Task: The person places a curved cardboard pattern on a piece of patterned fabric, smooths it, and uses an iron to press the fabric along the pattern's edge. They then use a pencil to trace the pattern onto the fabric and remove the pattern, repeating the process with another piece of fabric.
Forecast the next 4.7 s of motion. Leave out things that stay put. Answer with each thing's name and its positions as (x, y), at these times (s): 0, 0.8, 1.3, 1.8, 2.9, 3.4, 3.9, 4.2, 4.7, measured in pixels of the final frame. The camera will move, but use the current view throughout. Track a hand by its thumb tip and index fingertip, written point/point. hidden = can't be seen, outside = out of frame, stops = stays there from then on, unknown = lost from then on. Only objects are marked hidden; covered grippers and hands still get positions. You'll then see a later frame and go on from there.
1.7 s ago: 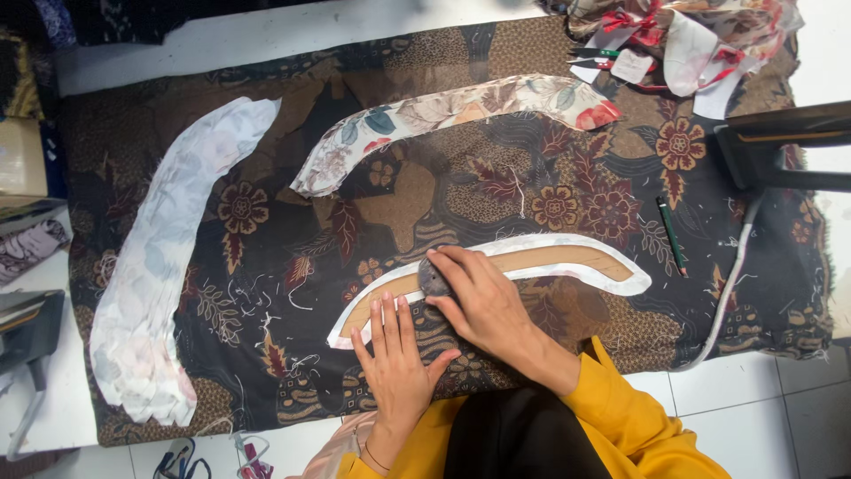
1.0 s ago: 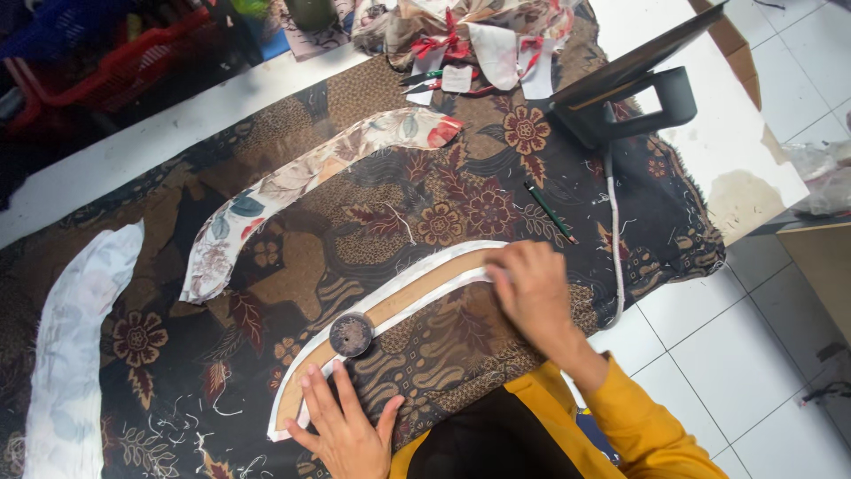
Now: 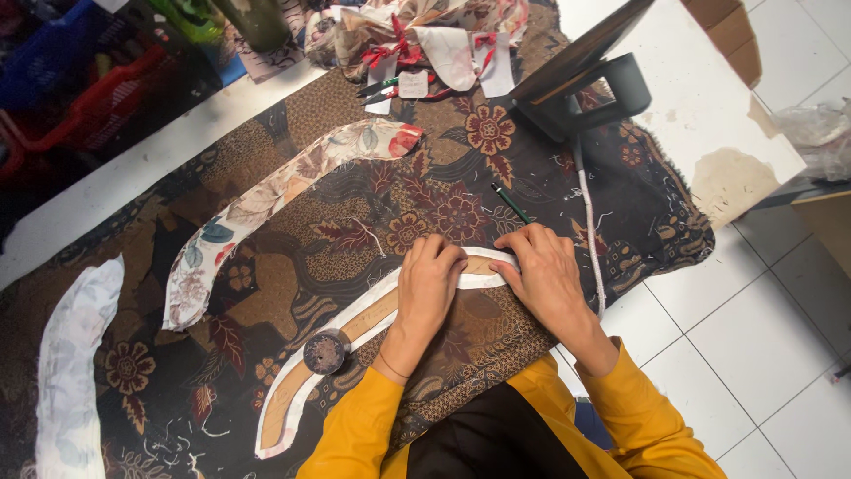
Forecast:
gray clothes iron: (580, 82) (580, 82) (580, 82) (580, 82) (580, 82) (580, 82) (580, 82) (580, 82) (600, 89)
left hand: (464, 262)/(461, 256) (504, 314)/(472, 271) (455, 311)/(429, 280) (472, 262)/(469, 249) (482, 254)/(484, 255) (491, 256)/(495, 248) (491, 266)/(501, 258) (494, 270)/(503, 263) (497, 266)/(511, 265)
right hand: (493, 266)/(500, 243) (514, 258)/(515, 241) (505, 261)/(507, 243) (503, 265)/(504, 239) (506, 268)/(507, 238) (513, 269)/(514, 261) (521, 271)/(515, 261) (533, 263)/(536, 247) (620, 113)/(639, 104)

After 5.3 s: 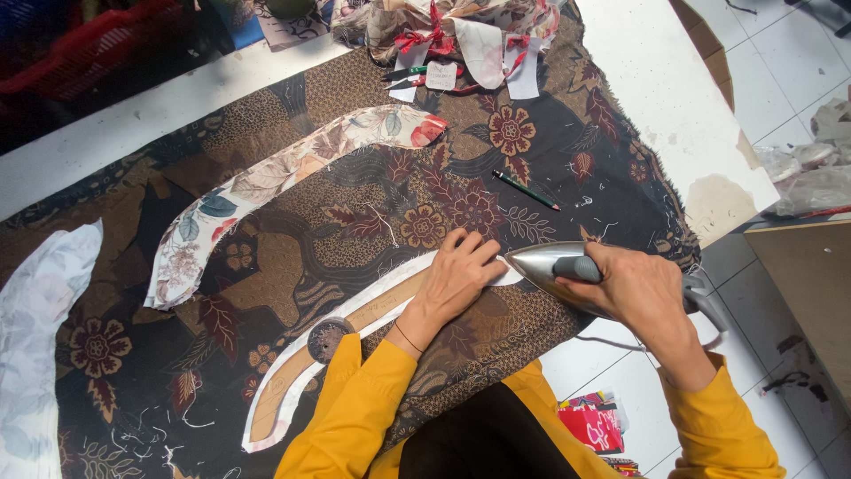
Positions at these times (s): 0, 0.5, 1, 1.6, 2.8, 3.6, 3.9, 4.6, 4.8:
gray clothes iron: (592, 275) (574, 267) (564, 258) (559, 253) (516, 227) (473, 235) (471, 234) (453, 243) (449, 244)
curved white-backed floral fabric piece: (376, 291) (374, 292) (375, 295) (374, 296) (362, 309) (411, 308) (396, 318) stops
left hand: (493, 267)/(500, 268) (475, 259)/(474, 247) (475, 261)/(475, 255) (450, 266)/(460, 257) (422, 284)/(426, 274) (399, 303)/(403, 289) (386, 309)/(381, 304) (377, 313)/(372, 311) (378, 314)/(375, 313)
right hand: (559, 281)/(587, 268) (541, 277)/(568, 262) (530, 269)/(556, 252) (526, 265)/(553, 251) (493, 254)/(509, 227) (465, 273)/(472, 242) (470, 272)/(477, 242) (457, 280)/(455, 248) (447, 277)/(456, 249)

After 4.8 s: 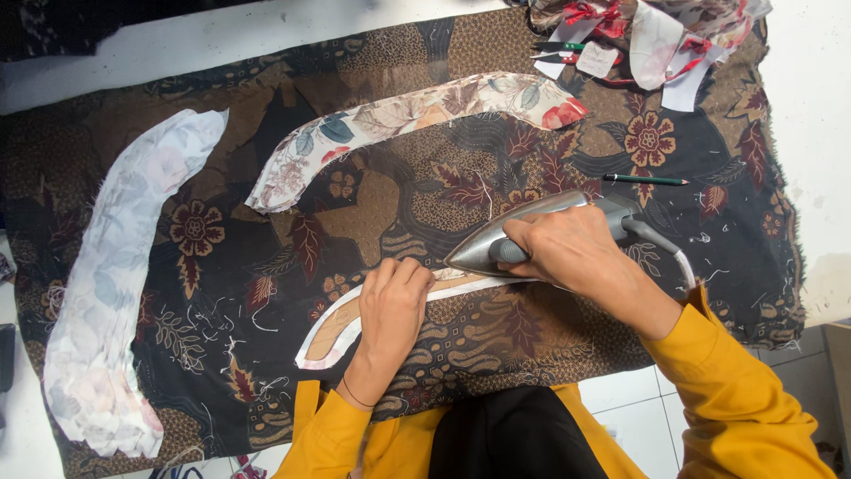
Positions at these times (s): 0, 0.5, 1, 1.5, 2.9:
gray clothes iron: (532, 237) (521, 239) (497, 240) (498, 241) (472, 240)
curved white-backed floral fabric piece: (444, 293) (439, 295) (438, 296) (435, 297) (420, 297)
left hand: (430, 282)/(429, 279) (407, 289)/(406, 281) (410, 286)/(410, 282) (395, 290)/(391, 271) (381, 294)/(379, 290)
right hand: (509, 268)/(527, 244) (496, 269)/(514, 248) (476, 273)/(486, 249) (478, 275)/(488, 250) (454, 271)/(466, 245)

